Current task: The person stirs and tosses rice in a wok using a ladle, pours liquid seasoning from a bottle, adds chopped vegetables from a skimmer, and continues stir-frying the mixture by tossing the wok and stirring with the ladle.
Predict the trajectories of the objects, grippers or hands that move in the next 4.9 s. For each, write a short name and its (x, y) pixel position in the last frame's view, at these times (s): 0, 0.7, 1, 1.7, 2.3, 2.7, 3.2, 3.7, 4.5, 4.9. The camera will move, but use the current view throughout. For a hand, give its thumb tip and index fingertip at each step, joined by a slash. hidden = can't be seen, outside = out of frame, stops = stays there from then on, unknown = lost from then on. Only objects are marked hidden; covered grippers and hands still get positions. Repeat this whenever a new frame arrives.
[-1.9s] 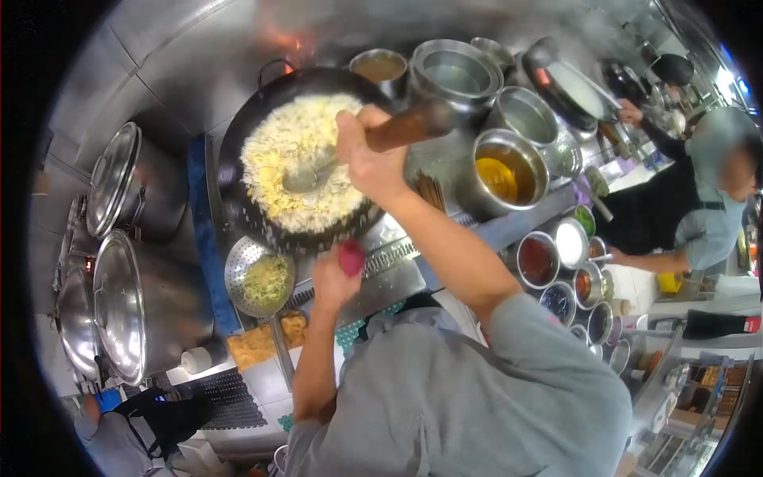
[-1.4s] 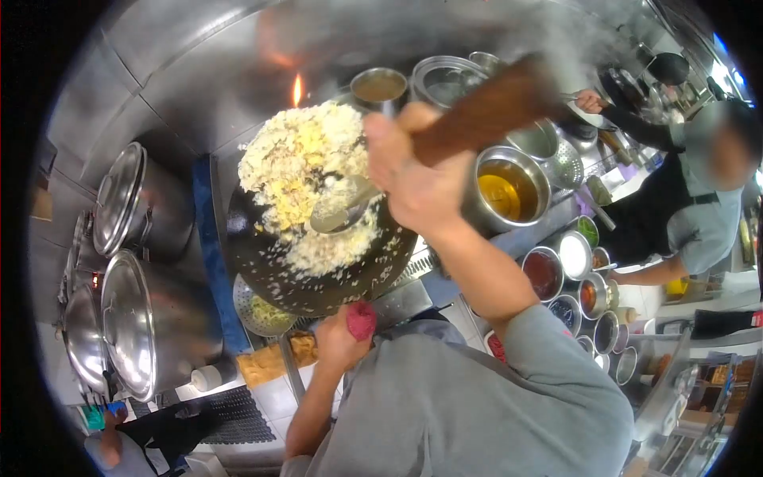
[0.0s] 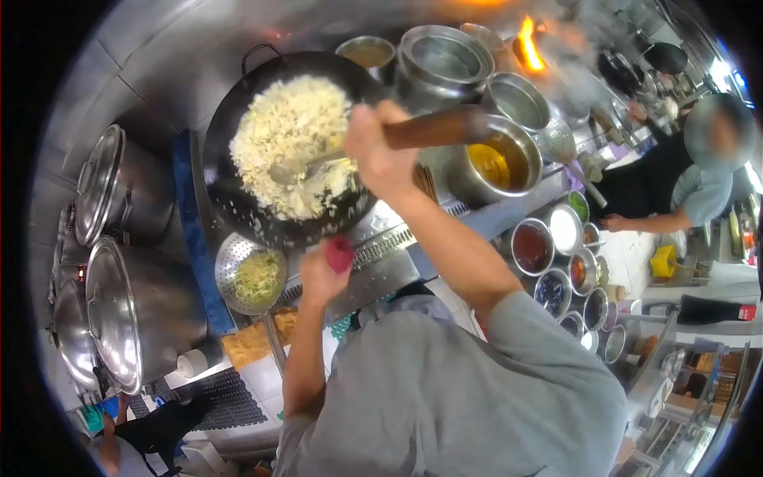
black wok: (298, 150) (262, 141) (262, 141) (279, 137) (313, 185) (313, 188) (310, 163) (305, 147) (289, 139) (292, 136)
metal ladle with wooden handle: (348, 150) (304, 107) (286, 109) (325, 93) (386, 122) (402, 136) (407, 161) (362, 156) (375, 49) (311, 81)
red cloth: (340, 254) (309, 265) (313, 319) (321, 213) (362, 297) (357, 300) (318, 252) (350, 243) (326, 208) (340, 294)
left hand: (345, 264)/(334, 247) (325, 264)/(308, 252) (330, 316)/(320, 310) (327, 223)/(314, 205) (361, 293)/(346, 276) (358, 295)/(342, 275) (343, 270)/(330, 247) (354, 258)/(338, 238) (329, 221)/(314, 205) (354, 296)/(338, 285)
right hand: (354, 109)/(371, 137) (321, 43)/(319, 45) (300, 30)/(302, 47) (333, 42)/(343, 60) (366, 33)/(392, 77) (376, 78)/(400, 120) (408, 91)/(426, 140) (370, 114)/(386, 142) outside (313, 29)/(328, 44)

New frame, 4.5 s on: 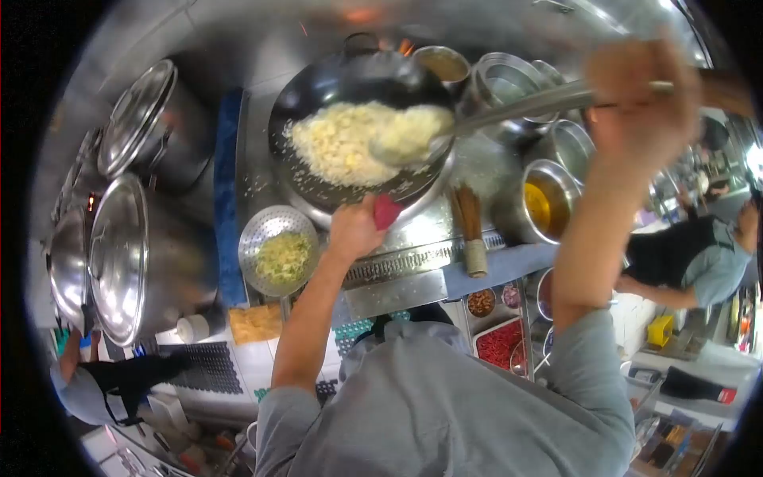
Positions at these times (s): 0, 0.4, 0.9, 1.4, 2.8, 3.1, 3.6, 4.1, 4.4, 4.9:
black wok: (361, 131) (364, 128) (364, 128) (364, 128) (374, 173) (378, 195) (376, 162) (371, 159) (375, 162) (363, 137)
metal ladle with wooden handle: (542, 103) (425, 87) (412, 89) (439, 54) (532, 227) (550, 243) (482, 216) (459, 190) (475, 204) (591, 85)
red cloth: (385, 212) (377, 300) (368, 335) (365, 287) (356, 252) (369, 297) (368, 252) (382, 274) (375, 256) (366, 213)
left hand: (385, 226)/(374, 207) (390, 305)/(376, 290) (384, 328)/(379, 326) (383, 280)/(369, 270) (384, 275)/(373, 255) (388, 300)/(381, 276) (378, 263)/(369, 243) (388, 280)/(380, 262) (380, 261)/(373, 244) (373, 227)/(365, 203)
right hand: (667, 51)/(652, 85) (445, 36)/(455, 57) (430, 34)/(442, 53) (427, 11)/(436, 25) (537, 173)/(534, 216) (570, 174)/(563, 221) (503, 170)/(502, 206) (474, 156)/(479, 188) (511, 159)/(514, 196) unknown

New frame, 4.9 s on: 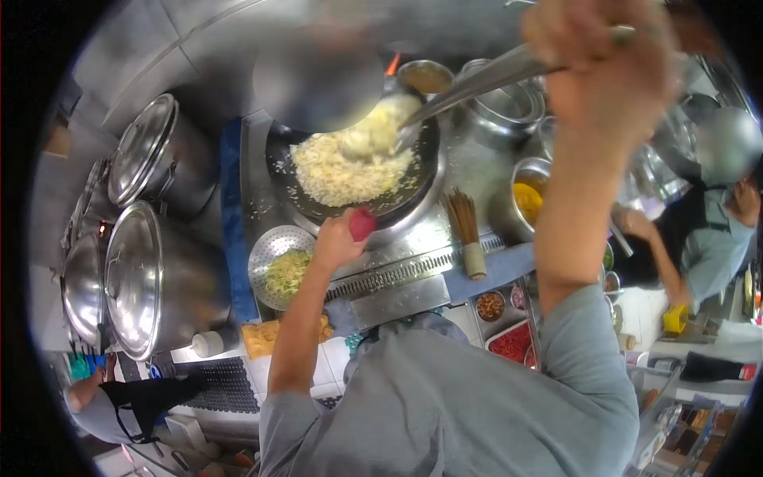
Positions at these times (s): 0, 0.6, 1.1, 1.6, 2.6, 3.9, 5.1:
black wok: (351, 155) (329, 144) (329, 144) (354, 164) (369, 187) (324, 143) (360, 168)
metal ladle with wooden handle: (495, 75) (358, 119) (350, 90) (443, 113) (468, 176) (358, 117) (412, 157)
red cloth: (361, 224) (317, 322) (356, 239) (376, 249) (377, 302) (331, 316) (386, 277)
left hand: (369, 237)/(360, 215) (335, 327)/(324, 316) (356, 249)/(346, 229) (388, 258)/(374, 244) (385, 289)/(374, 269) (347, 319)/(335, 307) (392, 280)/(382, 267)
right hand: outside/(596, 24) (365, 65)/(374, 80) (351, 45)/(355, 58) (494, 40)/(496, 77) (469, 124)/(487, 159) (367, 66)/(374, 74) (413, 102)/(426, 132)

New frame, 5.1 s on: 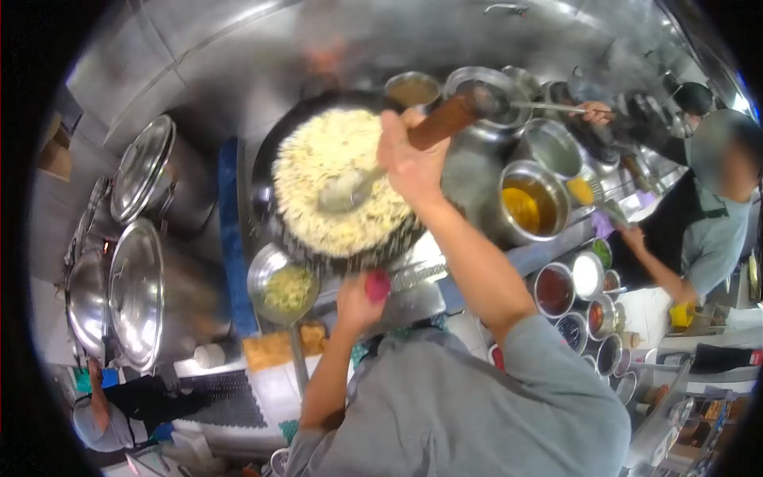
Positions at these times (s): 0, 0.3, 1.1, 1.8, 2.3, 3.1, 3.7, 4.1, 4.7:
black wok: (343, 181) (352, 179) (354, 179) (344, 163) (322, 161) (322, 161) (330, 179) (350, 182) (352, 201)
metal ladle with wooden handle: (384, 167) (413, 168) (399, 188) (433, 134) (355, 121) (328, 102) (381, 158) (403, 174) (437, 185)
red cloth: (377, 286) (364, 266) (376, 274) (353, 249) (347, 302) (342, 257) (366, 261) (366, 269) (364, 308)
left hand: (382, 289)/(372, 277) (374, 280)/(365, 263) (380, 284)/(371, 272) (362, 262)/(355, 240) (363, 299)/(347, 285) (349, 260)/(336, 245) (374, 272)/(364, 258) (376, 274)/(366, 260) (378, 300)/(365, 282)
right hand: (381, 114)/(396, 142) (426, 114)/(443, 150) (415, 155)/(427, 179) (461, 40)/(477, 88) (359, 68)/(362, 76) (324, 68)/(332, 81) (406, 90)/(417, 112) (411, 122)/(427, 160) (446, 132)/(466, 167)

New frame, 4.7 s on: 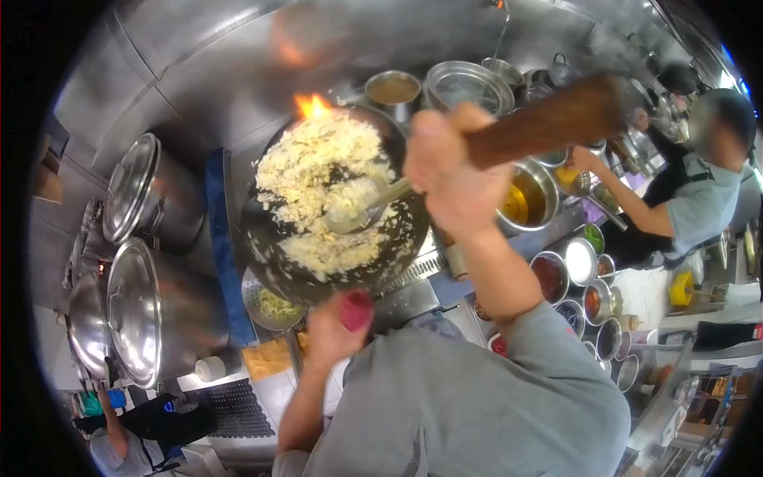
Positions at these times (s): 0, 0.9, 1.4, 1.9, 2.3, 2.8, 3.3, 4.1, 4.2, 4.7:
black wok: (334, 205) (326, 170) (309, 168) (309, 168) (311, 164) (322, 186) (334, 195) (331, 191) (333, 194) (310, 168)
metal ladle with wooden handle: (408, 184) (412, 143) (342, 125) (318, 122) (315, 129) (362, 169) (388, 183) (396, 185) (422, 180) (342, 155)
red cloth: (355, 310) (341, 252) (331, 313) (321, 329) (346, 242) (365, 264) (375, 296) (367, 294) (364, 301) (351, 268)
left hand: (368, 301)/(354, 284) (353, 260)/(342, 243) (347, 306)/(336, 299) (335, 322)/(330, 318) (349, 246)/(338, 230) (371, 277)/(357, 265) (379, 297)/(368, 283) (377, 296)/(366, 280) (372, 295)/(360, 276) (357, 274)/(342, 256)
right hand: (412, 130)/(436, 163) (427, 56)/(449, 94) (340, 76)/(347, 87) (330, 65)/(340, 78) (313, 89)/(324, 97) (390, 106)/(390, 124) (391, 144)/(407, 172) (401, 158)/(415, 178) (429, 133)/(442, 155) (367, 92)/(377, 106)

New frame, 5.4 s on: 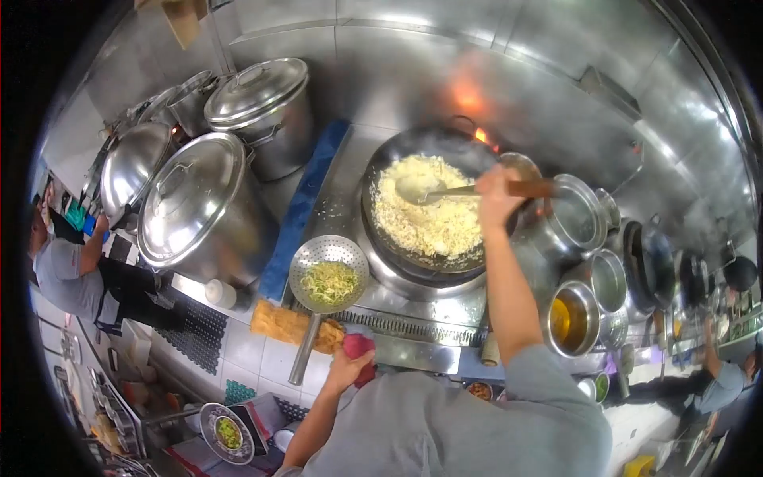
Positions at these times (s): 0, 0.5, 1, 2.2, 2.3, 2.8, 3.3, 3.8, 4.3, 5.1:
black wok: (436, 203) (425, 209) (442, 220) (447, 248) (458, 254) (464, 237) (444, 213) (430, 205) (431, 208) (459, 247)
metal ladle with wooden handle: (470, 191) (474, 202) (505, 247) (538, 284) (568, 305) (533, 295) (487, 295) (454, 272) (452, 266) (506, 300)
red cloth: (359, 351) (432, 278) (429, 318) (409, 350) (409, 343) (422, 302) (429, 277) (430, 278) (427, 279) (406, 308)
left hand: (372, 352)/(369, 349) (430, 291)/(429, 274) (429, 328)/(429, 310) (414, 351)/(417, 335) (420, 349)/(422, 329) (433, 320)/(431, 301) (431, 284)/(433, 267) (427, 287)/(424, 269) (425, 288)/(424, 271) (423, 329)/(418, 308)
right hand: (501, 152)/(501, 166) (506, 148)/(506, 156) (543, 224)/(533, 230) (560, 261)/(558, 285) (594, 281)/(591, 310) (546, 286)/(547, 301) (504, 314)/(485, 312) (458, 338)/(470, 315) (489, 314)/(488, 293) (535, 320)/(526, 304)

